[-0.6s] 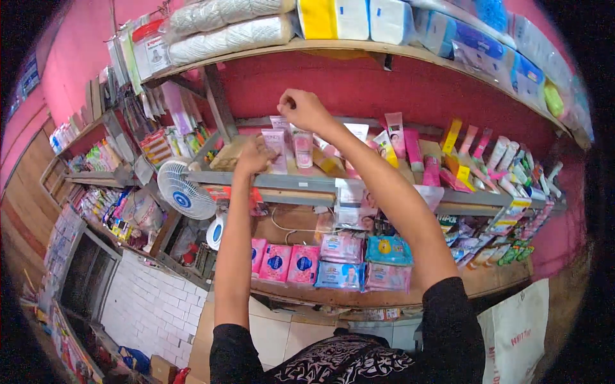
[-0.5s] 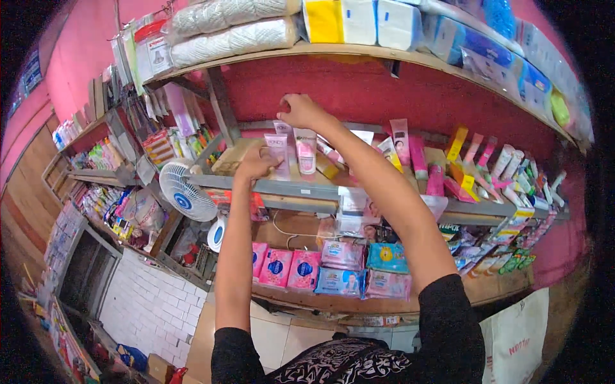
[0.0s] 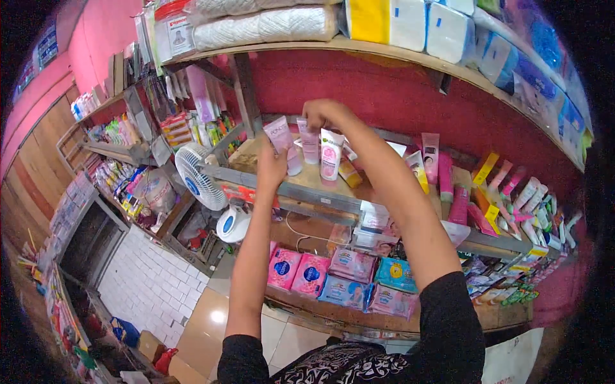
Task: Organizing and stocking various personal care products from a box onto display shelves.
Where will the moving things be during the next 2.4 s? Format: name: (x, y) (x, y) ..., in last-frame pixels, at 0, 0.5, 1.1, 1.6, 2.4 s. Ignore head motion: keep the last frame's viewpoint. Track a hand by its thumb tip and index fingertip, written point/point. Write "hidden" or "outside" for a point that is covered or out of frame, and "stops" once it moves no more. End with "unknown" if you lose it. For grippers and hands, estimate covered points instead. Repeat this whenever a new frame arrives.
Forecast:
pink Pond's tube: (283, 144) (266, 140) (331, 201) (446, 345) outside
pink Pond's tube: (309, 140) (302, 99) (430, 245) (456, 356) outside
left hand: (285, 147)/(274, 134) (267, 142)/(254, 137) (321, 194)/(333, 189) (450, 340)/(451, 336) outside
right hand: (315, 130)/(313, 125) (328, 96)/(331, 101) (437, 204)/(428, 201) (479, 342)/(475, 339) outside

